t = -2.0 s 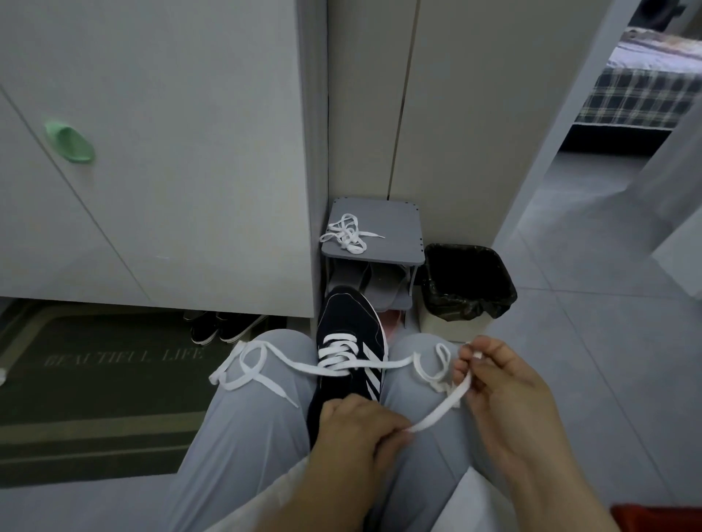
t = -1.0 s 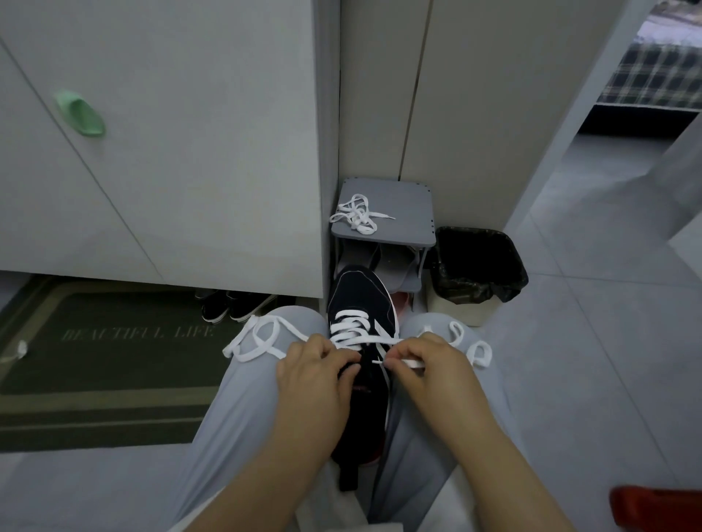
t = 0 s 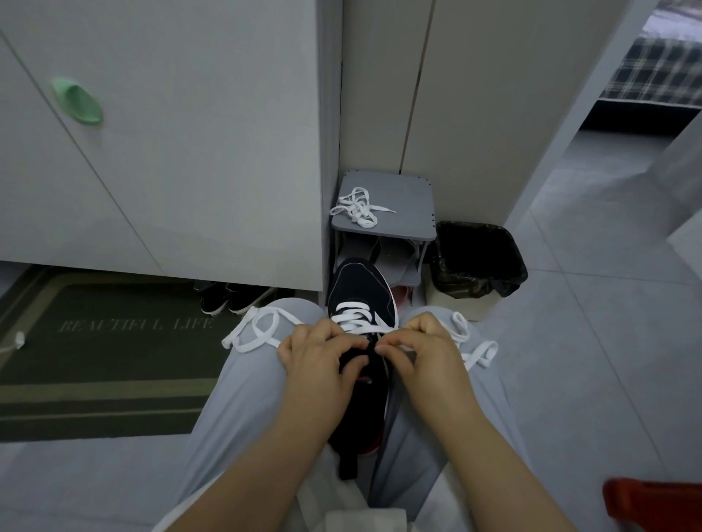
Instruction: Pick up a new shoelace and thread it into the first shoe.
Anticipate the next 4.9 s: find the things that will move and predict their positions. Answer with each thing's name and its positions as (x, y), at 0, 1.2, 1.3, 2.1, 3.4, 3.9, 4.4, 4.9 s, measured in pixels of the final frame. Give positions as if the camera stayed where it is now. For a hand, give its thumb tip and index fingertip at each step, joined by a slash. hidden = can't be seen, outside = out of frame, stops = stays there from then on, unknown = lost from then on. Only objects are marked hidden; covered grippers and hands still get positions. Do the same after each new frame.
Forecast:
white shoelace: (358, 325) (356, 331) (356, 332) (364, 326) (350, 334) (352, 334) (330, 346) (338, 337)
left hand: (366, 359)/(367, 346) (313, 290)/(317, 312) (256, 269)/(271, 292) (369, 350)/(359, 357) (278, 343)/(266, 342) (324, 333)/(320, 331) (372, 288)/(381, 298) (309, 258)/(316, 271)
right hand: (379, 343)/(376, 342) (469, 305)/(446, 305) (461, 309)/(441, 310) (449, 327)/(433, 324) (363, 359)/(378, 318) (367, 366)/(357, 367) (340, 330)/(327, 310) (365, 332)/(357, 340)

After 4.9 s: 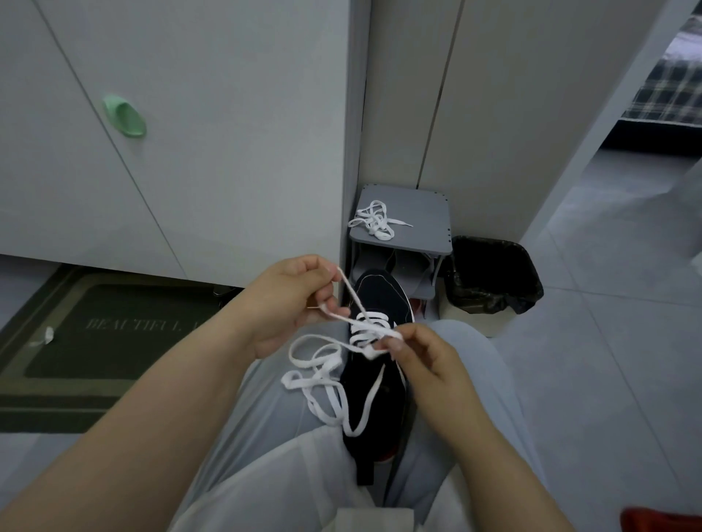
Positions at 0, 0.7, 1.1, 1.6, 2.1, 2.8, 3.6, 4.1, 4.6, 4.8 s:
white shoelace: (360, 344) (364, 337) (381, 338) (363, 341) (359, 331) (361, 335) (366, 339) stops
black sneaker with white stripes: (376, 371) (376, 371) (376, 371) (376, 371) (378, 355) (379, 361) stops
left hand: (335, 269)/(342, 281) (289, 289)/(316, 281) (387, 325)/(388, 329) (319, 331)/(327, 307) (347, 351)/(348, 356) (352, 367)/(355, 374) (318, 322)/(323, 304) (332, 296)/(340, 301) (308, 285)/(321, 283) (316, 293)/(324, 291)
right hand: (385, 341)/(377, 348) (447, 332)/(429, 328) (397, 329)/(385, 328) (403, 341)/(393, 343) (343, 343)/(358, 371) (352, 364)/(347, 368) (519, 289)/(523, 300) (389, 331)/(386, 338) (374, 353)/(374, 350) (396, 337)/(391, 349)

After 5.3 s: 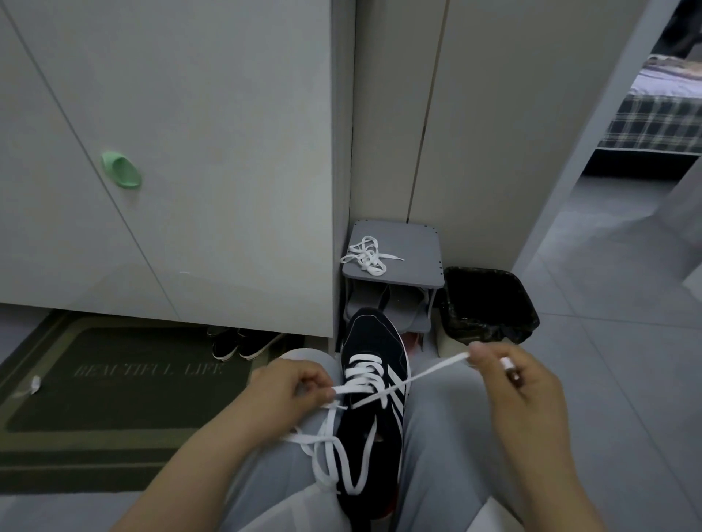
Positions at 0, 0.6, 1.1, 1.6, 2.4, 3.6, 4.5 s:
left hand: (338, 389)/(336, 397) (339, 370)/(345, 368) (375, 459)/(355, 413) (329, 453)/(333, 461) (300, 351)/(320, 339) (357, 413)/(356, 425) (244, 329)/(250, 346)
right hand: (470, 342)/(464, 363) (369, 413)/(380, 401) (428, 374)/(426, 388) (466, 378)/(454, 363) (405, 409)/(385, 385) (391, 413)/(395, 407) (440, 375)/(435, 368)

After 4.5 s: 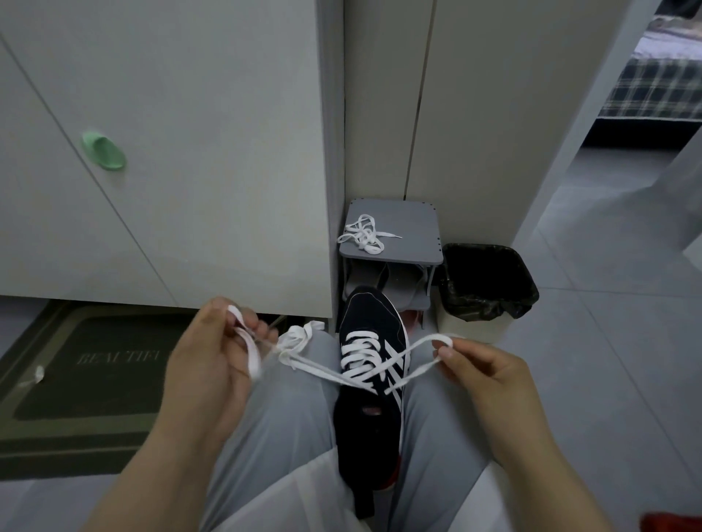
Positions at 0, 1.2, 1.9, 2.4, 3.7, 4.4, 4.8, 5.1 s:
left hand: (238, 307)/(243, 324) (320, 347)/(321, 364) (336, 383)/(345, 347) (327, 363)/(335, 358) (268, 301)/(299, 289) (297, 334)/(299, 349) (356, 371)/(366, 367) (348, 385)/(359, 381)
right hand: (439, 347)/(434, 341) (386, 387)/(389, 378) (370, 403)/(375, 378) (364, 401)/(364, 396) (423, 342)/(407, 352) (397, 381)/(379, 371) (346, 379)/(350, 371) (336, 374)/(352, 374)

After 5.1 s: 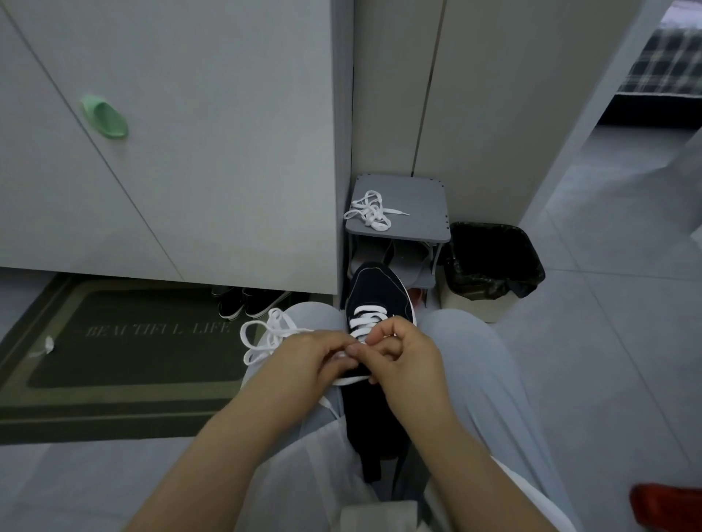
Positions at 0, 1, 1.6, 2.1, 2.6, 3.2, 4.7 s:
white shoelace: (364, 330) (361, 342) (363, 340) (366, 343) (365, 344) (366, 341) (371, 347)
left hand: (359, 357)/(369, 353) (334, 394)/(330, 402) (348, 357)/(353, 347) (341, 362)/(347, 332) (331, 325)/(325, 336) (288, 276)/(299, 259) (357, 352)/(341, 358)
right hand: (347, 345)/(363, 346) (359, 357)/(361, 374) (360, 369)/(347, 364) (392, 340)/(392, 350) (383, 359)/(386, 356) (492, 290)/(472, 297) (401, 389)/(397, 366)

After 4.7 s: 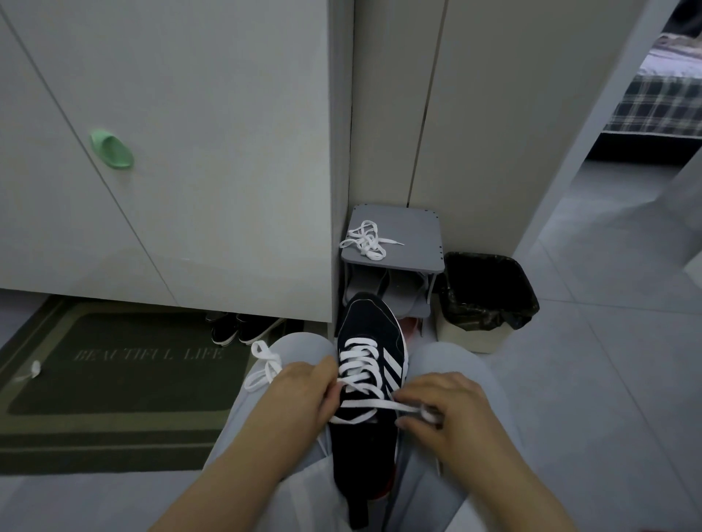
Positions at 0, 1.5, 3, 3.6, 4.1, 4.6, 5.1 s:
left hand: (346, 388)/(329, 394) (370, 412)/(364, 411) (374, 431)/(365, 428) (319, 386)/(314, 403) (328, 383)/(327, 397) (344, 412)/(335, 402) (329, 361)/(337, 401)
right hand: (390, 427)/(386, 402) (401, 403)/(399, 408) (387, 400)/(386, 387) (406, 388)/(409, 403) (419, 366)/(411, 389) (396, 394)/(392, 394) (382, 426)/(387, 393)

